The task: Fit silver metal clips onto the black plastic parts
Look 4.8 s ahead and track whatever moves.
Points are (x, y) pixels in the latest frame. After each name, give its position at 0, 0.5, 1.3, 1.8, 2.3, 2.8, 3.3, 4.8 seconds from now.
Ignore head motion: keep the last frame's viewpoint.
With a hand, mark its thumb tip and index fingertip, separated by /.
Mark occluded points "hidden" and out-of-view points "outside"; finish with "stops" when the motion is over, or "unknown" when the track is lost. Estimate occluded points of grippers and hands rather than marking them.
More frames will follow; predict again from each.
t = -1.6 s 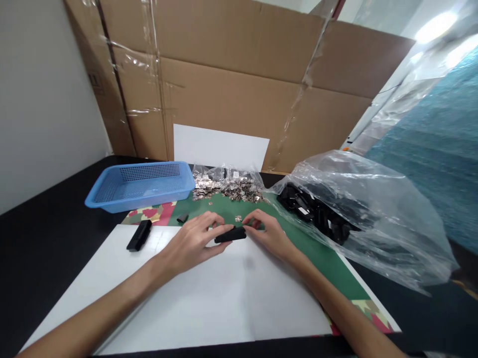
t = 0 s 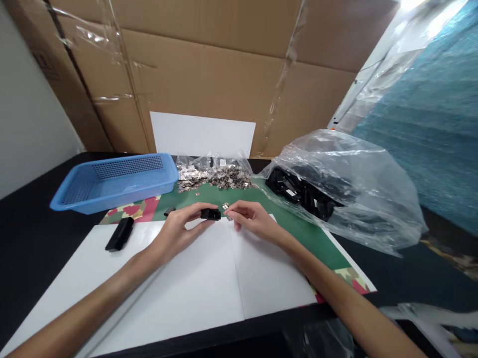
black oblong plastic part: (211, 214) (216, 223) (215, 217) (213, 221) (213, 221) (213, 222) (208, 225) (209, 225)
left hand: (215, 221)/(218, 210) (218, 228)/(221, 216) (217, 225)/(215, 211) (215, 226)/(222, 215) (214, 230)/(228, 214) (214, 233)/(227, 221) (221, 221)/(219, 222) (224, 220)/(220, 225)
right hand: (230, 214)/(228, 216) (227, 217)/(228, 212) (225, 223)/(216, 213) (225, 225)/(223, 214) (224, 229)/(224, 219) (223, 228)/(222, 220) (224, 227)/(217, 217) (222, 231)/(216, 221)

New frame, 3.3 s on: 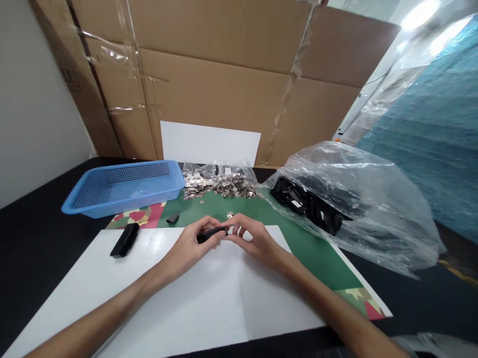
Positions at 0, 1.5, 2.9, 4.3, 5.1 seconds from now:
black oblong plastic part: (212, 234) (213, 234) (220, 241) (222, 246) (218, 257)
left hand: (225, 230)/(223, 231) (228, 229)/(223, 234) (227, 230)/(220, 228) (231, 238)/(227, 234) (232, 249)/(227, 245)
right hand: (228, 236)/(221, 226) (226, 241)/(220, 230) (231, 225)/(229, 226) (228, 236)/(224, 232) (229, 245)/(229, 240)

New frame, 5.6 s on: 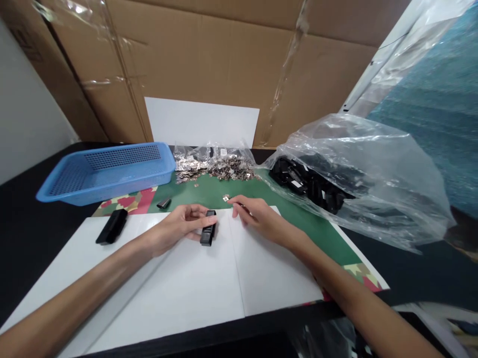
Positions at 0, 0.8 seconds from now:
left hand: (220, 218)/(215, 218) (223, 225)/(224, 215)
right hand: (235, 209)/(229, 213) (221, 212)/(233, 223)

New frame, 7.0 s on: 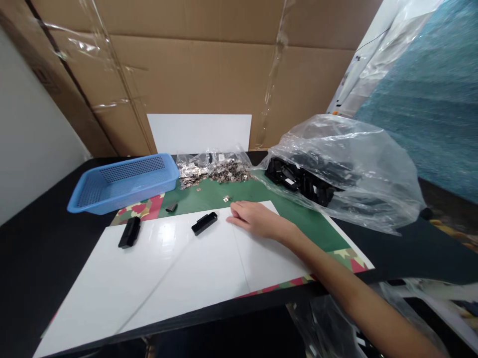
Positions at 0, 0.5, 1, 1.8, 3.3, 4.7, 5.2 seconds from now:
black oblong plastic part: (204, 223) (204, 223) (204, 223) (213, 207) (214, 213) stops
right hand: (229, 219)/(239, 221) (230, 220)/(239, 221) (231, 210)/(232, 213) (230, 207)/(225, 207) (222, 203)/(222, 203) (225, 205)/(215, 209) (226, 208)/(222, 213)

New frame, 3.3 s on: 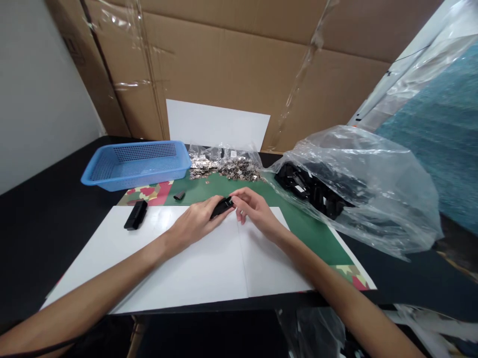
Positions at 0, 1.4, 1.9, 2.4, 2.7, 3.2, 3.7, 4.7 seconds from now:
black oblong plastic part: (221, 207) (222, 209) (223, 208) (226, 214) (226, 216) (226, 216) (225, 213) (223, 210)
left hand: (229, 213)/(225, 205) (228, 216)/(232, 198) (224, 215)/(231, 200) (224, 219)/(236, 208) (224, 221)/(237, 208) (226, 221)/(236, 208) (228, 219)/(233, 208) (231, 215)/(221, 214)
right hand: (233, 198)/(232, 199) (236, 201)/(225, 203) (235, 204)/(229, 208) (235, 211)/(235, 216) (237, 213)/(238, 216) (235, 211)/(237, 216) (235, 206)/(235, 217) (238, 202)/(232, 202)

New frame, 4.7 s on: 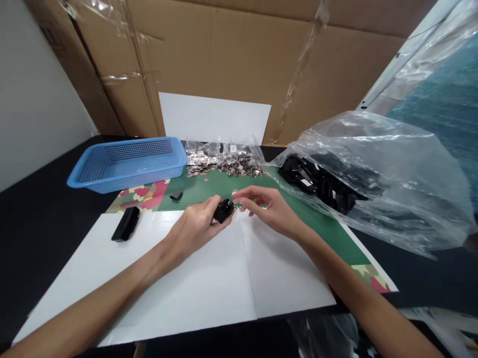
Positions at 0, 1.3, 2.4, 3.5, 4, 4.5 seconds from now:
black oblong plastic part: (223, 210) (219, 197) (223, 201) (217, 208) (218, 208) (226, 209)
left hand: (231, 214)/(221, 214) (227, 193)/(204, 209) (233, 205)/(231, 198) (230, 207)/(223, 220) (231, 205)/(224, 219) (233, 217)/(221, 215)
right hand: (238, 200)/(232, 200) (236, 204)/(235, 198) (237, 203)/(237, 195) (231, 212)/(229, 205) (233, 209)/(229, 202) (237, 206)/(232, 197)

